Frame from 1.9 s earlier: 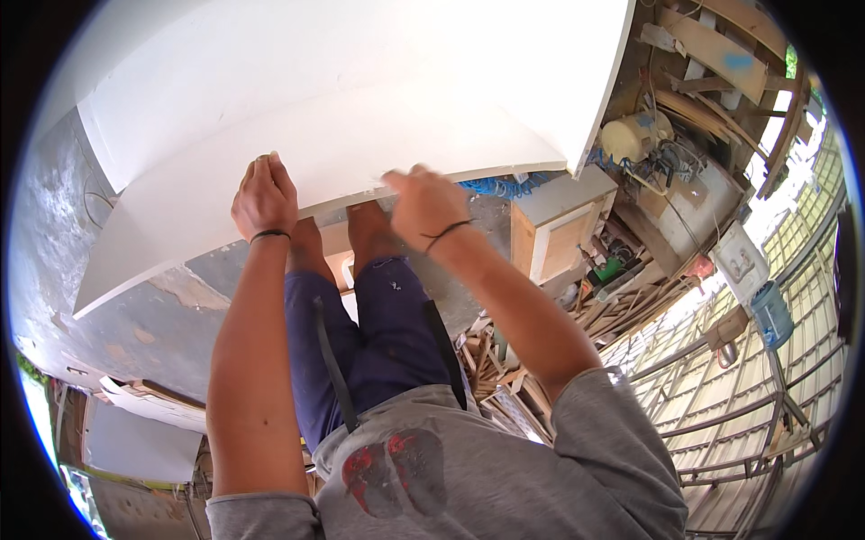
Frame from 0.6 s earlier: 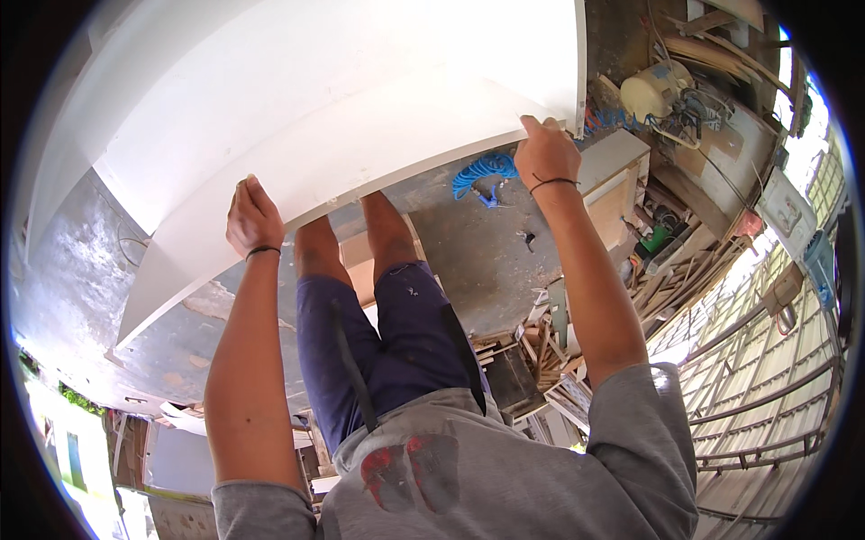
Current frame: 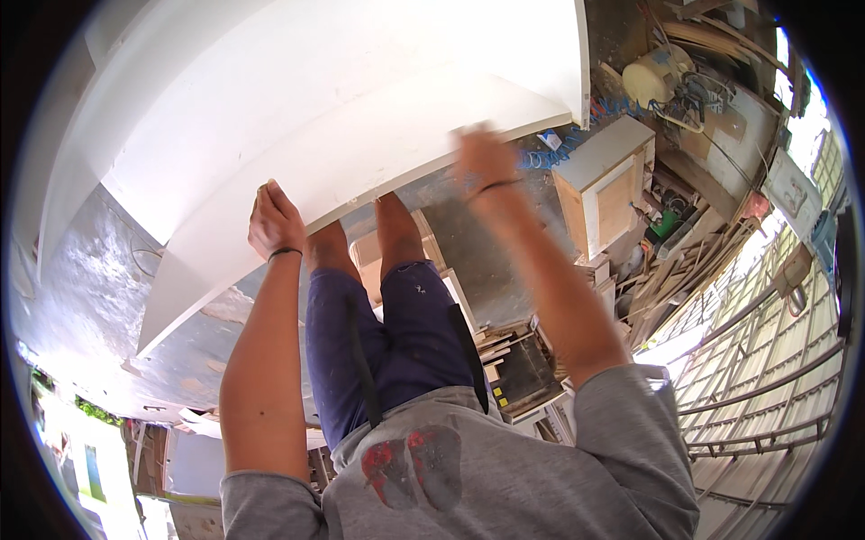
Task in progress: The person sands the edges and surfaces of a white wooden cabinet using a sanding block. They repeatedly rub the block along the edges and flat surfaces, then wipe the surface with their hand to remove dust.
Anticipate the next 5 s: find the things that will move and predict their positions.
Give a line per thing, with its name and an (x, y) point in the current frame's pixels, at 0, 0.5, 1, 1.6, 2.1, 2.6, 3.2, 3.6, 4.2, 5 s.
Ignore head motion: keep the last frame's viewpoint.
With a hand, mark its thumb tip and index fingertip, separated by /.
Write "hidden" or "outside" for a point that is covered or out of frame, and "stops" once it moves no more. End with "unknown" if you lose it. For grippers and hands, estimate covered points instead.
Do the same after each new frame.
thin metal cutter blade: hidden (492, 220) (490, 254) (606, 165) (571, 124) (580, 116) (582, 119) (581, 117) (562, 124) (582, 118)
left hand: (273, 182)/(275, 189) (310, 170)/(308, 165) (539, 108)/(540, 107) (363, 187)/(354, 166) (373, 196)/(354, 171) (377, 211)/(365, 172) (376, 213)/(372, 169) stops
right hand: (461, 155)/(458, 140) (489, 221)/(490, 212) (493, 253)/(490, 241) (603, 159)/(605, 158) (578, 134)/(585, 142) (577, 126)/(593, 138) (578, 129)/(591, 142) (585, 126)/(598, 138) (571, 133)/(581, 143) (578, 130)/(593, 143)

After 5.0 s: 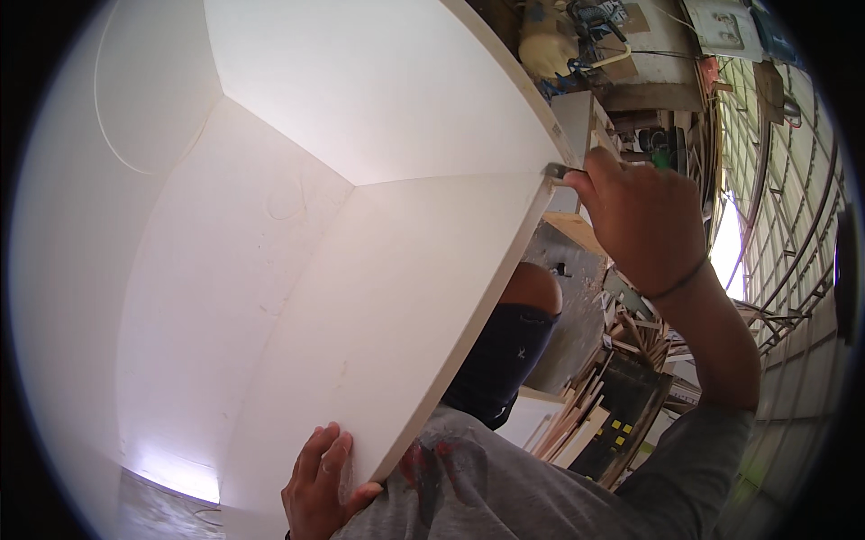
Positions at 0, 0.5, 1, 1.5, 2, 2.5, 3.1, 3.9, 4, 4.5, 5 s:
thin metal cutter blade: (560, 171) (558, 194) (624, 228) (585, 185) (543, 169) (548, 169) (507, 230) (530, 171) (534, 162) (537, 167) (537, 172)
left hand: (386, 490)/(340, 436) (379, 482)/(338, 434) (360, 473)/(310, 431) (380, 488)/(328, 438) (390, 501)/(329, 443) stops
right hand: (568, 195)/(598, 197) (590, 207)/(599, 205) (633, 229)/(622, 200) (607, 211)/(607, 198) (586, 200)/(568, 178) (590, 195)/(580, 173) (568, 228)/(545, 211) (582, 183)/(558, 165) (575, 190)/(557, 173) (587, 190)/(565, 169) (583, 183)/(566, 166)

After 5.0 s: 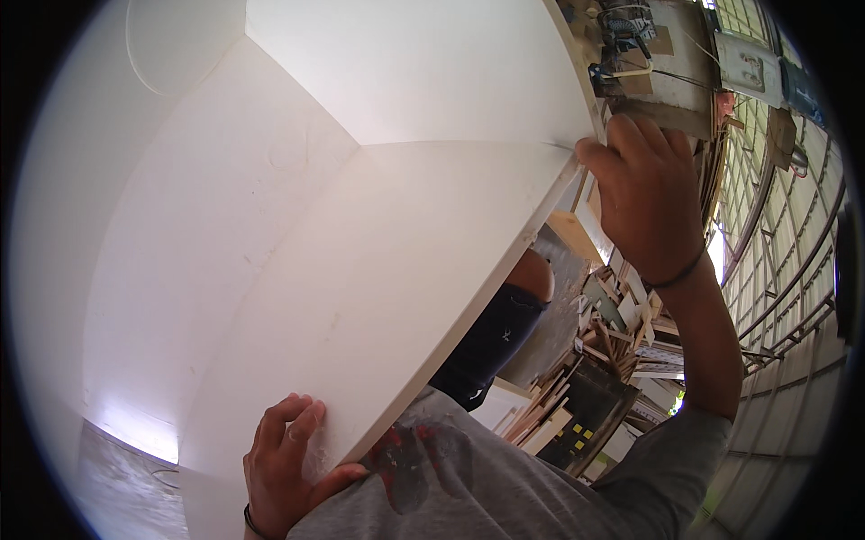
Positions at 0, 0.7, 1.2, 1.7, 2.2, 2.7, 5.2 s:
thin metal cutter blade: (565, 147) (561, 157) (562, 137) (553, 166) (511, 209) (527, 202) (528, 188)
right hand: (608, 165)/(594, 147) (591, 189)/(572, 180) (598, 165)/(576, 162) (592, 183)/(575, 166) (568, 214)/(548, 207) (583, 191)/(565, 179) (589, 195)/(571, 174)

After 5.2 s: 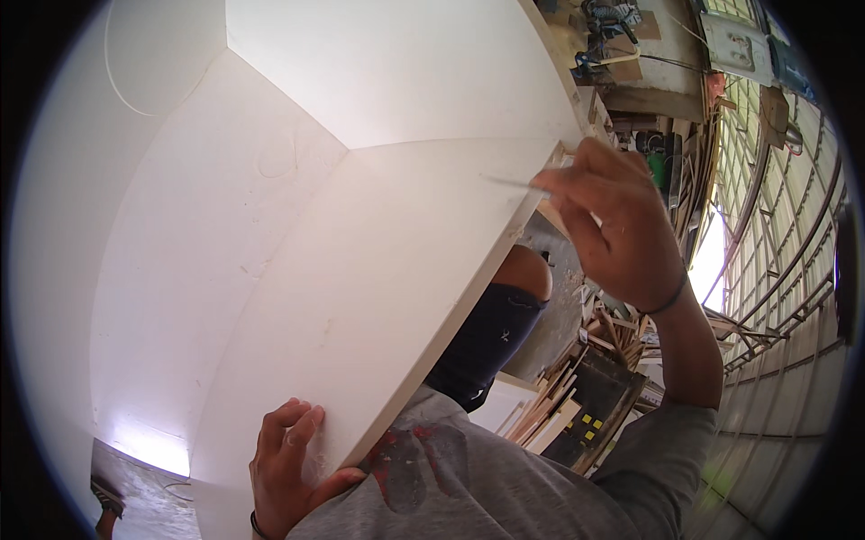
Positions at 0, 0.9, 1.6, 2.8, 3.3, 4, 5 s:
thin metal cutter blade: (515, 184) (545, 133) (545, 137) (519, 158) (428, 310) hidden (607, 256)
left hand: (369, 479)/(315, 411) (374, 482)/(317, 411) (372, 482)/(317, 411) (372, 479)/(318, 411) (372, 479)/(318, 412) (363, 470)/(313, 404) (522, 165)/(538, 140)
right hand: (578, 187)/(557, 167) (586, 143)/(571, 136) (587, 141)/(571, 135) (565, 167)/(550, 153) (497, 296)/(476, 281) (569, 203)/(558, 183) (616, 274)/(607, 248)

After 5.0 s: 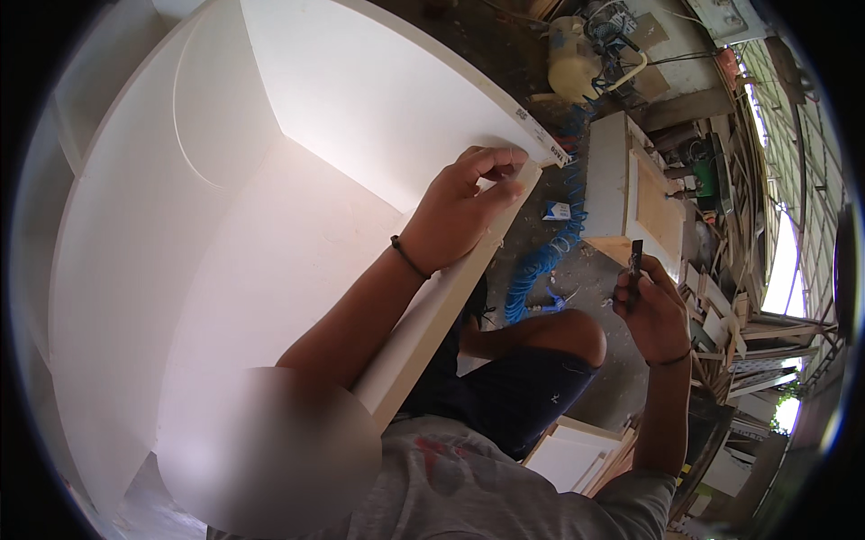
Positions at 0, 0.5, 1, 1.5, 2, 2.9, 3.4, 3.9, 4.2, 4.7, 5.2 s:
thin metal cutter blade: (637, 265) (595, 181) (552, 171) (547, 167) (535, 167) (547, 163) (546, 158) (569, 140) (621, 198) (622, 256) (622, 266)
left hand: (513, 190)/(525, 164) (482, 146)/(452, 128) (533, 183)/(431, 112) unknown
right hand: (648, 281)/(636, 257) (646, 196)/(624, 169) (596, 189)/(578, 166) (594, 183)/(579, 165) (580, 188)/(570, 167) (597, 179)/(585, 163) (589, 172)/(580, 160) (618, 173)/(610, 160) (647, 229)/(641, 213) (630, 276)/(633, 265) (632, 285)/(635, 276)

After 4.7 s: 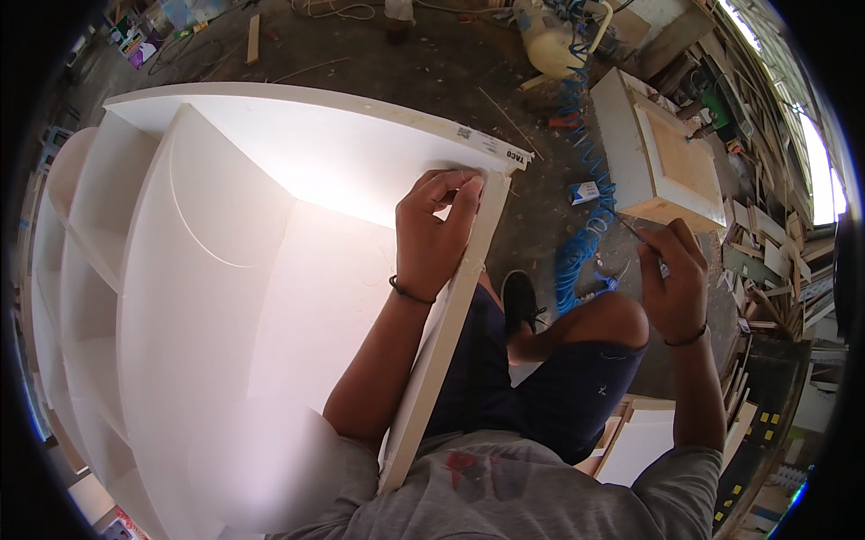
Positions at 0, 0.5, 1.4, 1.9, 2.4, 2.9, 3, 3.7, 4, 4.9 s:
thin metal cutter blade: (632, 231) (636, 241) (595, 209) (553, 239) (525, 119) (485, 172) (484, 169) hidden hidden (472, 243)
left hand: (473, 183)/(475, 177) (466, 172)/(461, 175) (457, 235)/(458, 199) (461, 268)/(457, 220) (453, 361)/(441, 351) (350, 494)/(364, 500) (354, 495)/(367, 499) (352, 502)/(363, 499) (358, 504)/(367, 502) outside
right hand: (647, 250)/(645, 237) (653, 258)/(653, 247) (604, 232)/(592, 214) (551, 257)/(547, 246) (553, 133)/(530, 111) (513, 174)/(509, 172) (516, 183)/(506, 180) (496, 258)/(469, 245) (428, 482)/(412, 473) (516, 265)/(481, 237)

